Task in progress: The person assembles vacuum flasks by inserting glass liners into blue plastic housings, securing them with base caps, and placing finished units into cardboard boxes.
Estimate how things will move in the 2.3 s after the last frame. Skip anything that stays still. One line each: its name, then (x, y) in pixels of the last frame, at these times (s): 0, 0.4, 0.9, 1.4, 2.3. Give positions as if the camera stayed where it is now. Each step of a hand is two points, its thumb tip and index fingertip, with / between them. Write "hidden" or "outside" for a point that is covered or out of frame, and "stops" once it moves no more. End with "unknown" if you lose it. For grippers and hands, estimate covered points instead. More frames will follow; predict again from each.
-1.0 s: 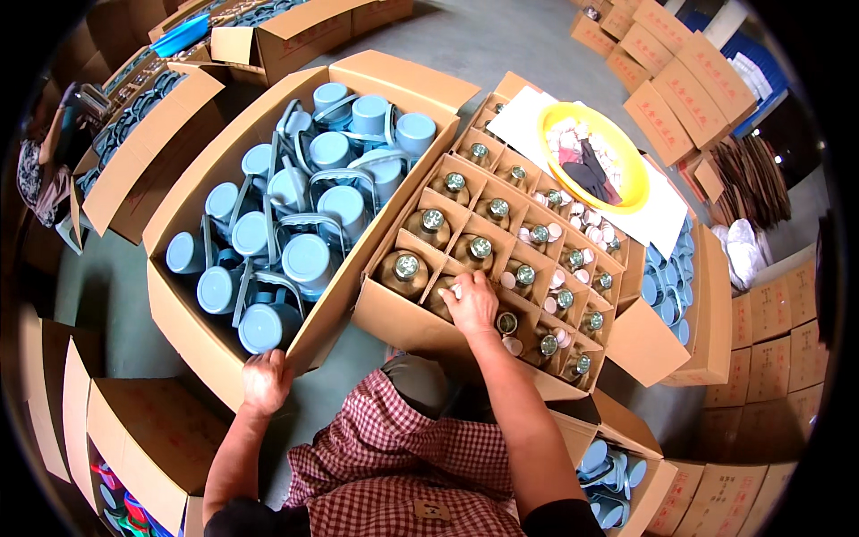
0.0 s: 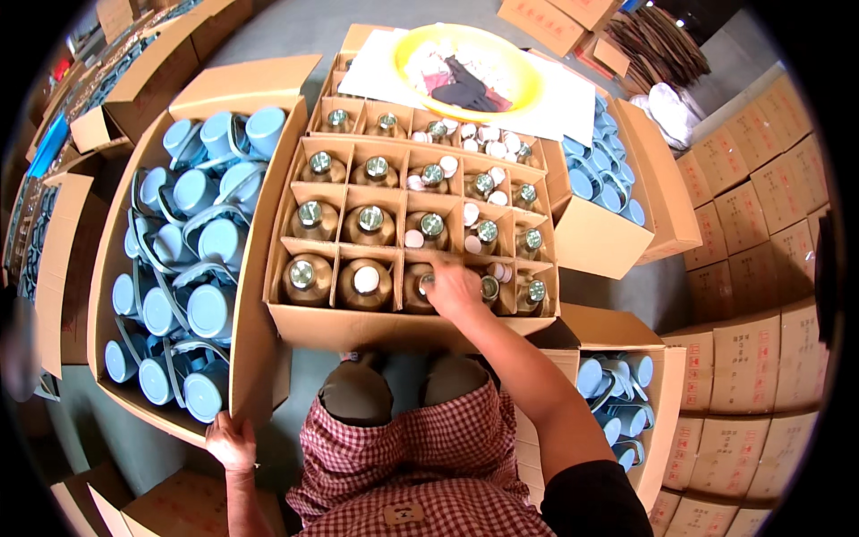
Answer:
small white round cap: (425, 286) (437, 303) hidden hidden (424, 292)
left hand: (243, 421)/(233, 423) (239, 421)/(228, 422) (236, 421)/(220, 412) (422, 241)/(418, 226) (376, 238)/(366, 211)
right hand: (425, 283)/(439, 264) (438, 305)/(444, 284) (407, 295)/(400, 285) (407, 276)/(408, 276) (468, 254)/(470, 239)

